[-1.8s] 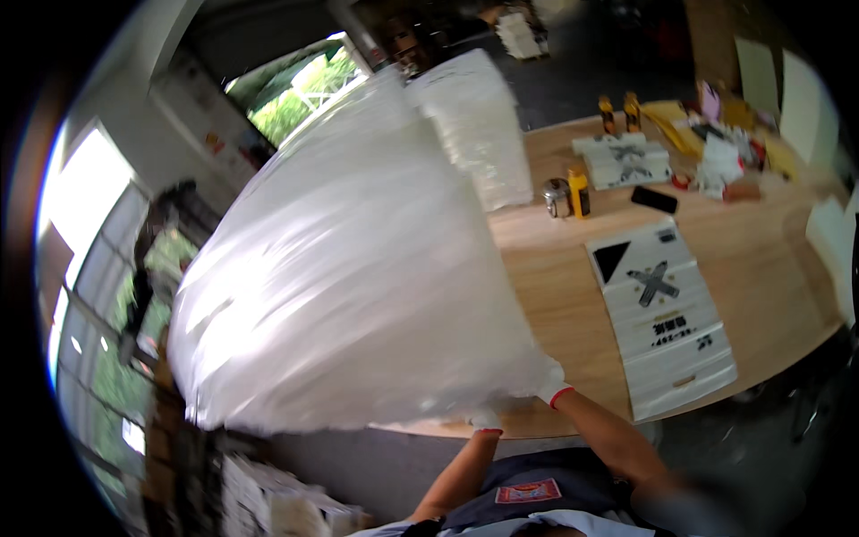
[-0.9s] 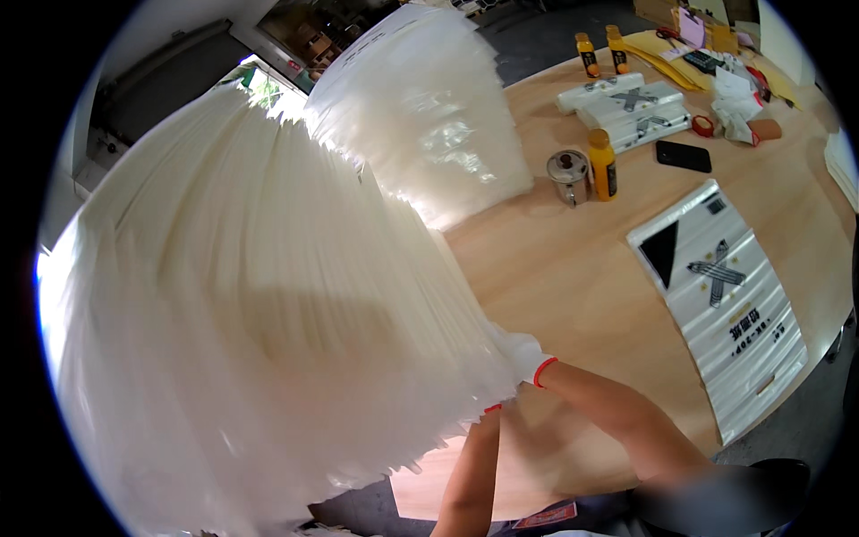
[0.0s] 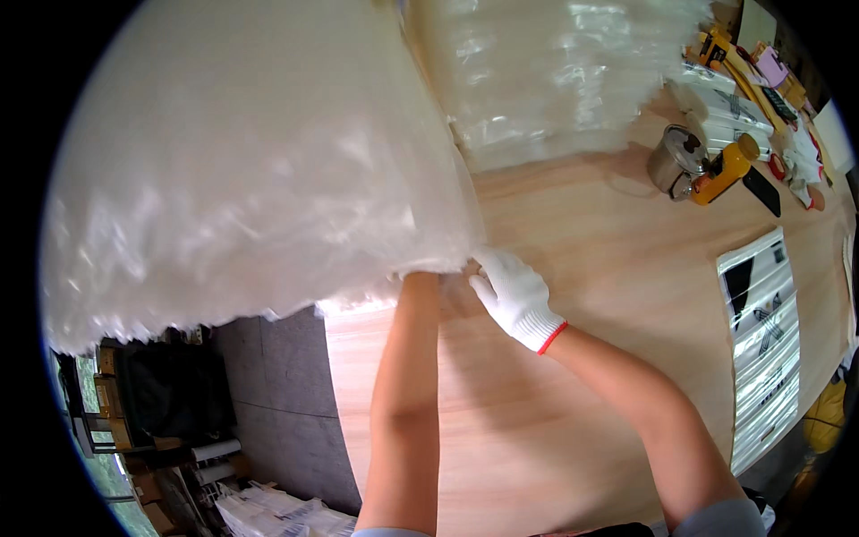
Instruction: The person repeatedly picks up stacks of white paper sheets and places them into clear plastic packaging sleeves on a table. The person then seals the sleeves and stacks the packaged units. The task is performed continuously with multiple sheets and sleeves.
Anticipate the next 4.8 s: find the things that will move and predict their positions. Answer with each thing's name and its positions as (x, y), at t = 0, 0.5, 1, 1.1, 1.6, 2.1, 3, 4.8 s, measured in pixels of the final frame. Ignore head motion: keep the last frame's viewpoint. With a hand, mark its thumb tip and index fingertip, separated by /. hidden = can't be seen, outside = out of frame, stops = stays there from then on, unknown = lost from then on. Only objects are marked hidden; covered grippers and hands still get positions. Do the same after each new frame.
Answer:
tall stack of packaged paper: (262, 168) (324, 148) (313, 148) (304, 143) (259, 35) stops
black stool: (725, 515) (725, 515) (725, 515) (725, 515) (725, 515) (725, 515) (725, 515) outside
left hand: (412, 200)/(383, 197) (392, 134)/(362, 139) (392, 119)/(354, 130) (383, 133)/(342, 148) (447, 272)/(444, 249) (463, 339)/(469, 315) (507, 418)/(493, 398) (622, 445)/(629, 437)
right hand: (479, 277)/(475, 251) (459, 304)/(440, 290) (461, 302)/(446, 291) (460, 304)/(446, 294) (474, 372)/(472, 332) (553, 486)/(554, 468) (703, 486)/(719, 476) (700, 500)/(704, 499)

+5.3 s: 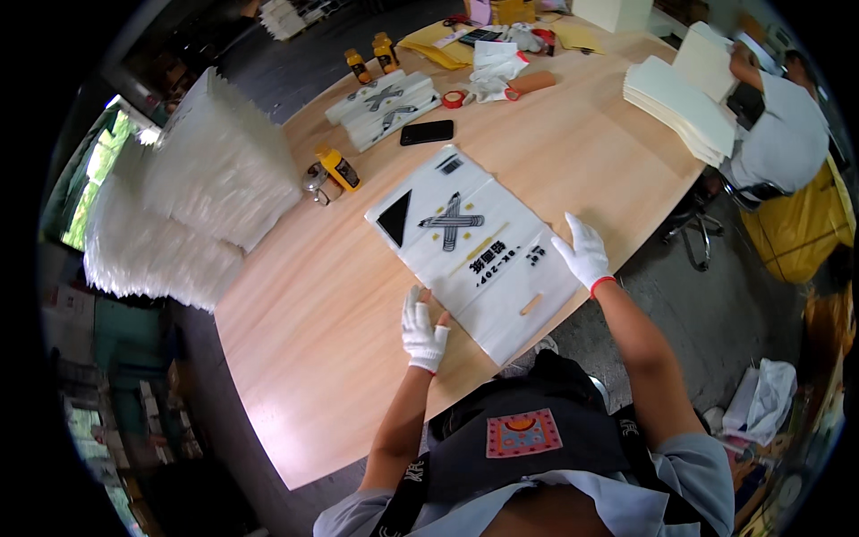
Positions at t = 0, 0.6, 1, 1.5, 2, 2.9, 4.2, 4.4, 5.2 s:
stack of printed plastic sleeves: (474, 248) (436, 265) (446, 262) (434, 247) (434, 247) (434, 247) (443, 271) (441, 272) (448, 265)
fanned stack of white paper: (679, 107) (679, 107) (679, 107) (679, 107) (673, 114) (649, 149) (579, 191) stops
left hand: (441, 317)/(424, 295) (420, 327)/(405, 308) (489, 251)/(482, 235) (616, 160)/(619, 166) (634, 129)/(639, 134) (606, 155)/(609, 159) (452, 348)/(430, 331) (453, 354)/(428, 337) (426, 367)/(408, 349)
right hand: (557, 242)/(569, 218) (505, 282)/(503, 257) (606, 247)/(608, 230) (730, 185)/(726, 186) (728, 151)/(719, 146) (709, 203)/(704, 197) (653, 253)/(647, 247) (594, 331)/(587, 330) (514, 270)/(515, 240)

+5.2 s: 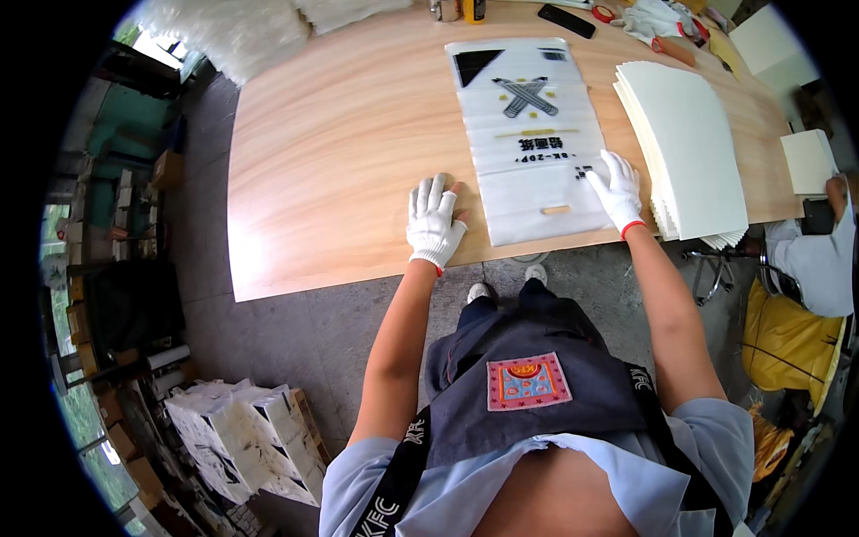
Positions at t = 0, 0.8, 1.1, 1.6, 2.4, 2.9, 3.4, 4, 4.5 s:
stack of printed plastic sleeves: (533, 134) (532, 135) (532, 135) (532, 135) (532, 135) (513, 137) (526, 137) stops
clear printed plastic sleeve: hidden hidden hidden hidden hidden hidden (512, 136) (512, 137) (530, 141)
left hand: (463, 215)/(456, 188) (416, 383)/(413, 373) (434, 409)/(430, 402) (439, 423)/(437, 418) (423, 402)/(422, 398) (432, 279)/(425, 258) (504, 225)/(488, 197) (522, 176)/(523, 175) (512, 111)/(518, 97)
right hand: (591, 176)/(606, 152) (608, 380)/(606, 380) (635, 374)/(633, 375) (643, 368)/(643, 369) (578, 169)/(588, 146) (545, 179)/(553, 148) (585, 255)/(582, 235) (548, 232)/(535, 230) (568, 218)/(572, 242)

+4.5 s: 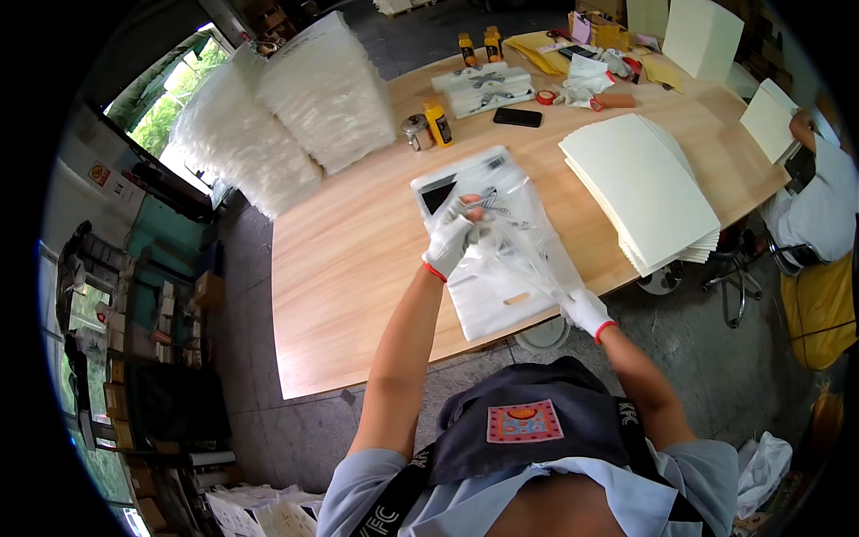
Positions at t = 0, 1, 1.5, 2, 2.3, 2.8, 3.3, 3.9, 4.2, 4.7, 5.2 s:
clear printed plastic sleeve: (503, 235) (518, 230) (507, 234) (507, 234) (494, 235) (506, 231) (492, 228) (481, 246) (499, 305) (498, 308) (473, 309)
thin bundle of white paper: hidden (667, 182) (645, 244) (649, 243) (602, 264) (568, 287) (528, 265) (492, 289) (498, 302) (497, 297) (468, 300)
left hand: (476, 216)/(477, 203) (571, 276)/(578, 255) (570, 274)/(574, 270) (612, 345)/(611, 288) (502, 257)/(505, 227) (552, 319)/(556, 305) (553, 278)/(562, 269) (441, 315)/(435, 322) (474, 409)/(467, 413) (470, 421)/(465, 415) (444, 377)/(433, 366)
right hand: (552, 290)/(563, 310) (652, 266)/(651, 249) (643, 305)/(649, 287) (634, 288)/(629, 286) (627, 332)/(635, 317) (591, 295)/(588, 297) (537, 309)/(544, 288) (556, 299)/(567, 300) (592, 376)/(601, 374) (591, 374)/(603, 377) (541, 347)/(531, 347)

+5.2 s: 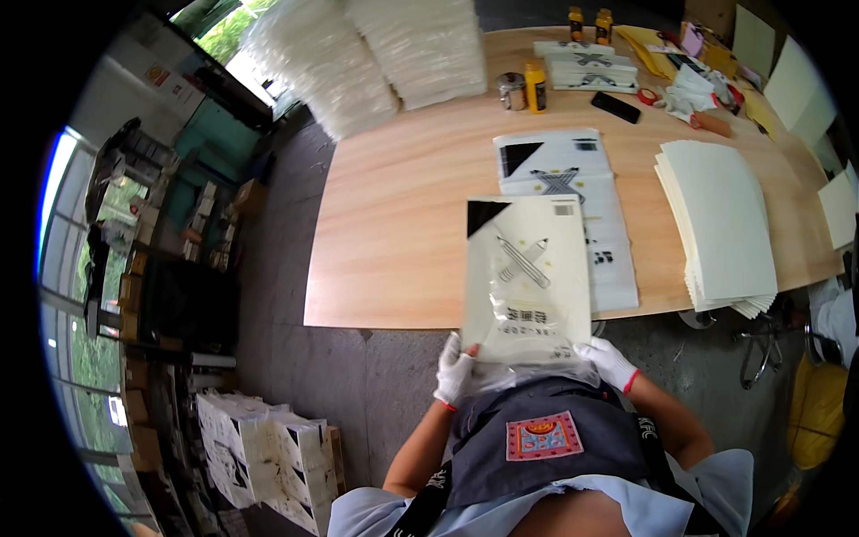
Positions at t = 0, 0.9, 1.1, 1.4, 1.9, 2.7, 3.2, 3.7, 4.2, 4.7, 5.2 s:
clear printed plastic sleeve: (528, 289) (397, 266) (403, 265) stops
thin bundle of white paper: (528, 279) (395, 257) stops
clear printed plastic sleeve: hidden (562, 221) (562, 221) (562, 221) (563, 222) (567, 220) (580, 221) stops
thin bundle of white paper: hidden hidden hidden hidden hidden hidden hidden (730, 223) (732, 224) (700, 265) (688, 273)
left hand: (474, 346)/(466, 331) (460, 283)/(445, 259) (458, 290)/(446, 264) (547, 291)/(545, 274) (562, 281)/(565, 280) (576, 213)/(585, 195) (577, 245)/(581, 203) (648, 291)/(657, 268) (681, 300)/(680, 297) (650, 267)/(651, 269) (651, 366)/(665, 302)
right hand: (577, 345)/(567, 342) (543, 340)/(537, 340) (559, 341)/(552, 342) (561, 340)/(554, 339) (566, 335)/(558, 335) (594, 283)/(593, 284) (625, 291)/(624, 277) (703, 298)/(706, 285) (712, 289)/(710, 282) (671, 328)/(682, 309) (672, 315)/(673, 304)

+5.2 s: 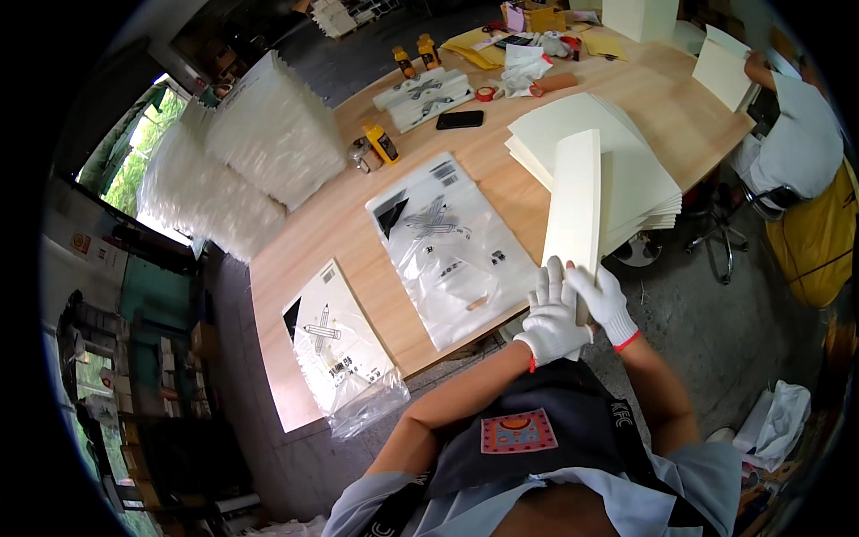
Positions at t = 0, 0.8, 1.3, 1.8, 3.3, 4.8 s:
clear printed plastic sleeve: (451, 250) (457, 248) (450, 224) (449, 238) (373, 317) (334, 341)
thin bundle of white paper: (574, 228) (517, 292) (482, 255) (489, 296) (368, 312) (332, 334)
left hand: (584, 327)/(566, 266) (494, 333)/(490, 331) (530, 296)/(546, 284) (459, 322)/(457, 315) (356, 392)/(348, 385) (472, 295)/(479, 293)
right hand: (577, 273)/(578, 263) (557, 304)/(550, 301) (502, 290)/(498, 275) (539, 269)/(543, 253) (458, 341)/(454, 343) (498, 321)/(496, 325)

